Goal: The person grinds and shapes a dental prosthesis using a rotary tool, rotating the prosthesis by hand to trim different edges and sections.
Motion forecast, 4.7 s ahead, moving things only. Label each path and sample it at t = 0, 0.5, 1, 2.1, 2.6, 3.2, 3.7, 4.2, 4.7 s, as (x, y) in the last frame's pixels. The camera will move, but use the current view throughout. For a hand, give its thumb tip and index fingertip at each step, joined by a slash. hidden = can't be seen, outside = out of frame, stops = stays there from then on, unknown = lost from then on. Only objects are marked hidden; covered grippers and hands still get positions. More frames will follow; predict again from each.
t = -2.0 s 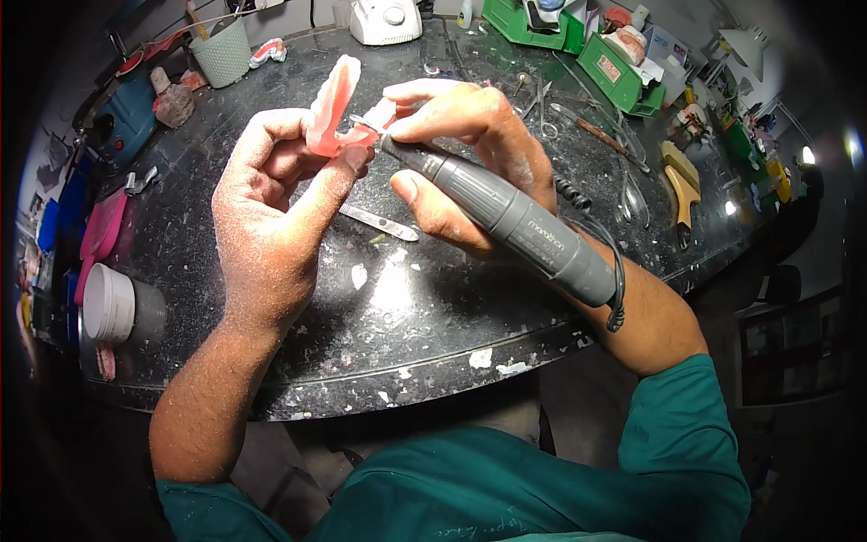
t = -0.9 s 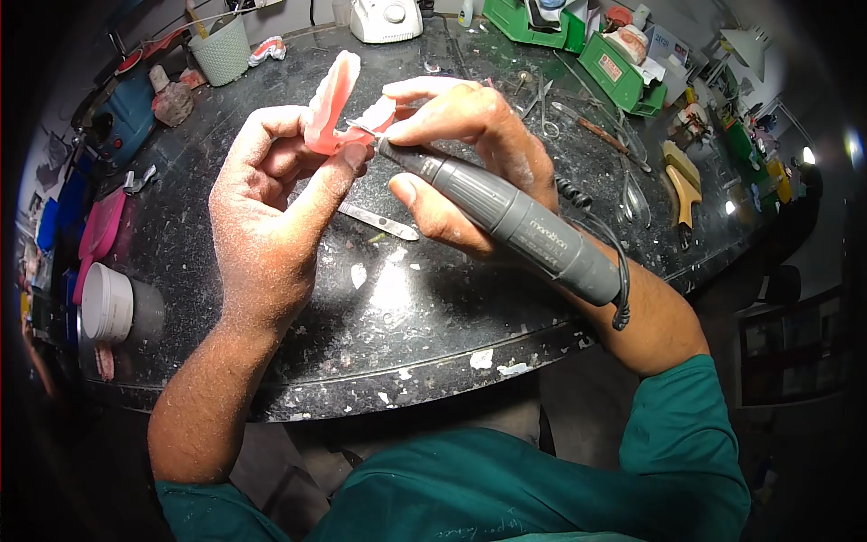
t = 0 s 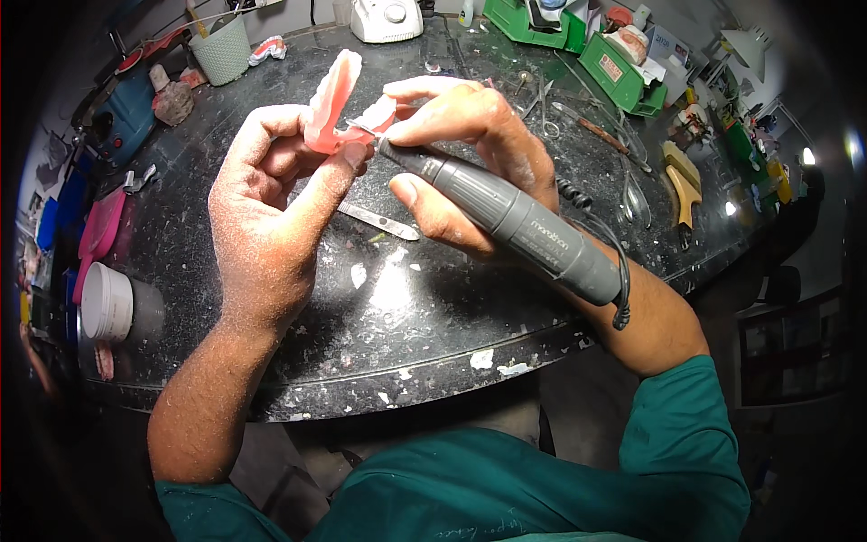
gray rotary tool: (505, 213) (507, 213) (509, 212) (514, 202) (517, 203) (524, 201) (524, 201) (523, 197) (547, 154)
left hand: (353, 155)/(330, 122) (353, 154)/(330, 120) (351, 153)/(329, 121) (326, 135)/(343, 130) (328, 137)/(356, 125) (330, 139)/(358, 132) (332, 138)/(351, 131) (331, 139)/(355, 133) (339, 143)/(358, 133)
right hand: (406, 180)/(405, 128) (408, 177)/(405, 124) (408, 177)/(406, 123) (412, 166)/(424, 103) (402, 183)/(413, 118) (416, 169)/(428, 114) (417, 175)/(425, 114) (416, 166)/(426, 109) (427, 92)/(445, 54)

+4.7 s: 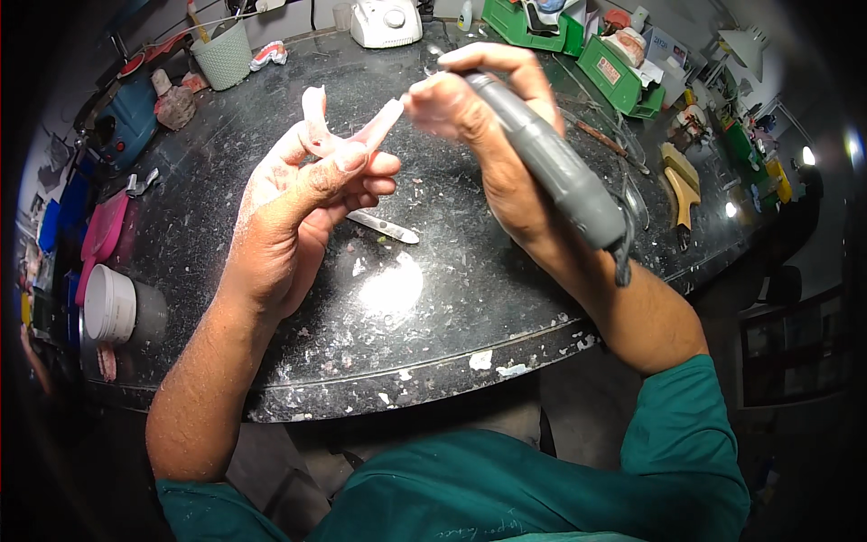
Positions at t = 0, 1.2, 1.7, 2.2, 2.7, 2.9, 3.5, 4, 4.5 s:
pink dental prosthesis: (333, 142) (375, 140) (364, 120) (360, 125) (358, 126) (358, 123) (359, 143) stops
gray rotary tool: (545, 157) (533, 153) (520, 202) (519, 225) (519, 223) (519, 221) (526, 209) (504, 228) (507, 227)
left hand: (342, 148)/(360, 138) (343, 139)/(360, 100) (366, 163)/(361, 139) (365, 168)/(359, 147) (362, 168)/(359, 147) (364, 166)/(360, 141) (361, 162)/(347, 124) (348, 158)/(336, 135) (352, 158)/(339, 146)
right hand: (427, 98)/(445, 61) (424, 114)/(440, 64) (413, 169)/(410, 95) (400, 198)/(407, 134) (400, 190)/(406, 133) (403, 192)/(407, 133) (418, 181)/(424, 123) (395, 209)/(390, 151) (392, 205)/(391, 143)

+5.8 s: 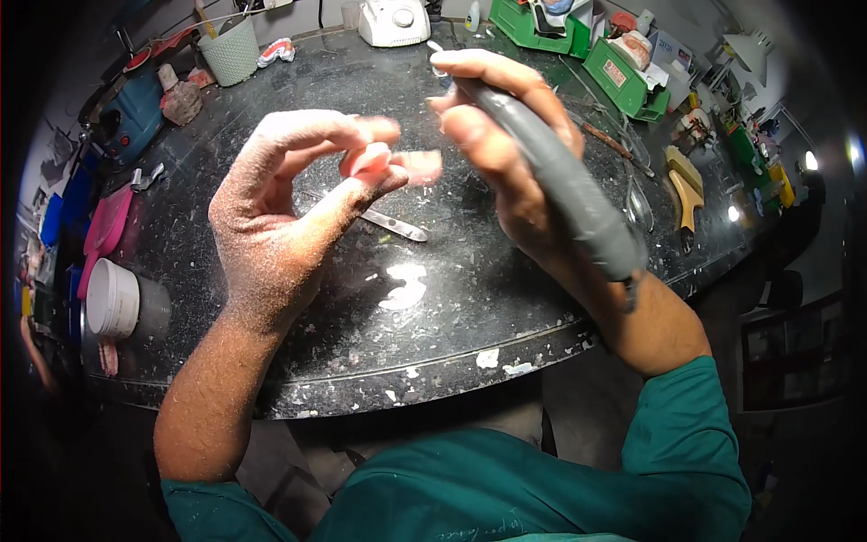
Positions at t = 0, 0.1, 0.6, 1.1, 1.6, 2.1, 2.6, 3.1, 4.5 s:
pink dental prosthesis: (379, 163) (383, 157) (340, 159) (331, 161) (334, 162) (335, 163) stops
gray rotary tool: (558, 173) (575, 185) (549, 239) (542, 251) stops
left hand: (384, 177)/(363, 128) (368, 172)/(348, 126) (348, 171)/(340, 132) (345, 174)/(338, 133) (340, 168)/(331, 134) (346, 175)/(336, 136) (344, 172)/(343, 135) stops
right hand: (438, 130)/(443, 69) (456, 145)/(446, 79) (447, 201)/(453, 139) (423, 215)/(436, 152) (418, 219)/(435, 158) (414, 218)/(435, 156) (422, 214)/(429, 153) (426, 213)/(433, 147) (422, 223)/(427, 159)

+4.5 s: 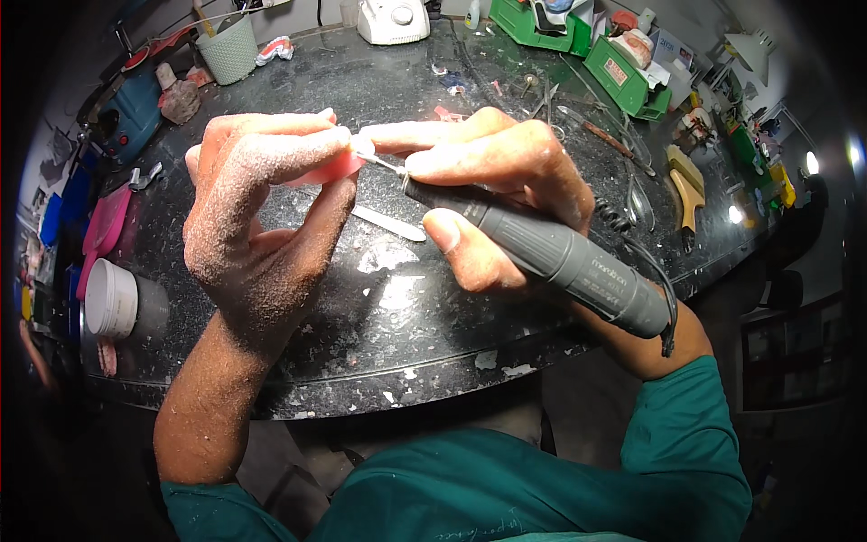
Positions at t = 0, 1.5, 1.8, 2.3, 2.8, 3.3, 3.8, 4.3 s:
right hand: (417, 222)/(421, 159) (426, 217)/(429, 148) (423, 218)/(425, 149) (420, 225)/(418, 157) (414, 227)/(418, 162) (412, 223)/(421, 165) (402, 222)/(416, 171) (399, 217)/(412, 164)

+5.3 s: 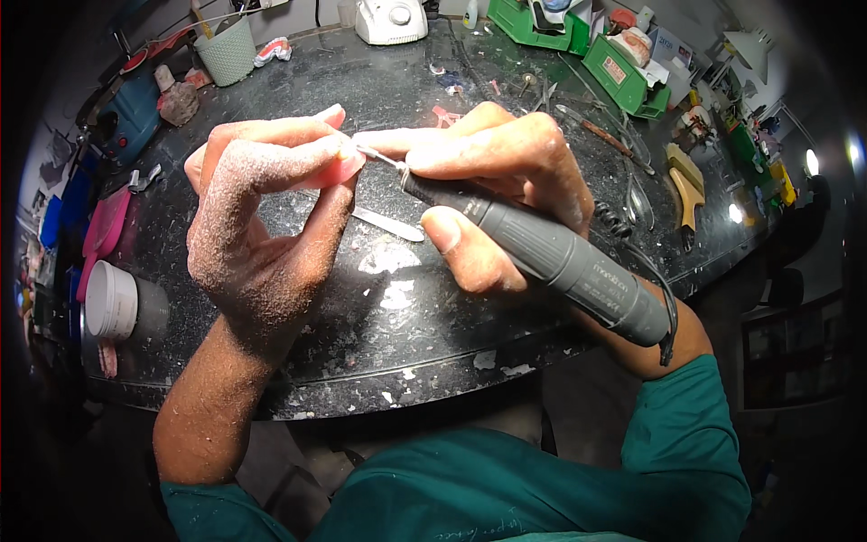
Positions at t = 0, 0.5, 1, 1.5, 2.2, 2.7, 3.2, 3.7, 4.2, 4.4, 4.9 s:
pink dental prosthesis: (337, 167) (336, 170) (333, 172) (331, 173) (348, 173) (373, 182) (369, 153) (345, 136) (341, 142) (340, 143) (340, 150)
gray rotary tool: (539, 248) (537, 255) (535, 256) (533, 260) (545, 224) (525, 236) (568, 208) (552, 213) (546, 223) stops
left hand: (342, 174)/(336, 149) (342, 175)/(336, 150) (341, 179)/(332, 151) (340, 181)/(330, 152) (350, 173)/(341, 155) (377, 190)/(375, 167) (343, 160)/(352, 120) (316, 161)/(330, 112) (328, 172)/(334, 108) (330, 175)/(332, 110) (334, 179)/(337, 115)
right hand: (419, 219)/(422, 152) (412, 221)/(417, 155) (408, 222)/(410, 163) (402, 224)/(410, 169) (397, 187)/(438, 94) (384, 206)/(421, 117) (439, 171)/(442, 79) (447, 173)/(459, 108) (437, 183)/(450, 125) (442, 179)/(452, 122) (421, 188)/(447, 124)

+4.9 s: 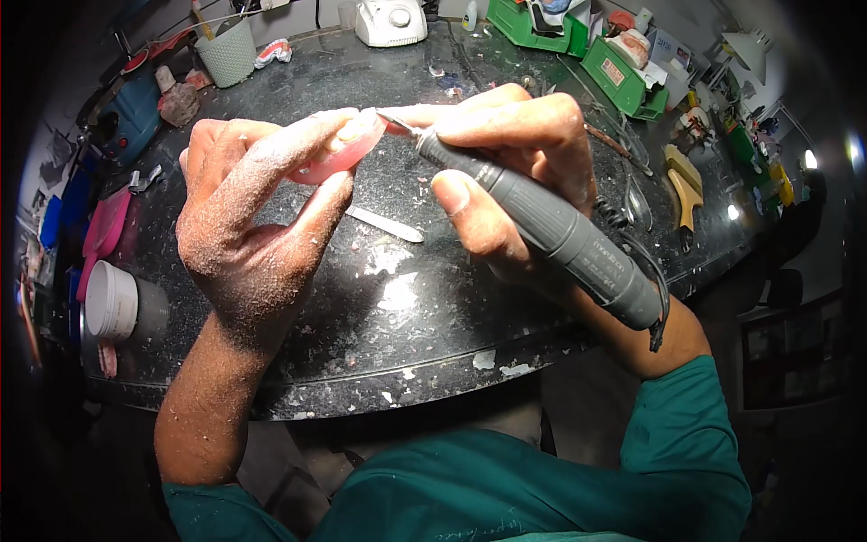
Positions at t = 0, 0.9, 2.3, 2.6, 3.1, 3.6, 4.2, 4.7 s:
left hand: (337, 180)/(339, 117) (319, 176)/(326, 113) (337, 173)/(340, 119) (331, 169)/(339, 117) (333, 173)/(336, 117) (331, 174)/(332, 116) (328, 177)/(334, 116) (340, 180)/(341, 124)

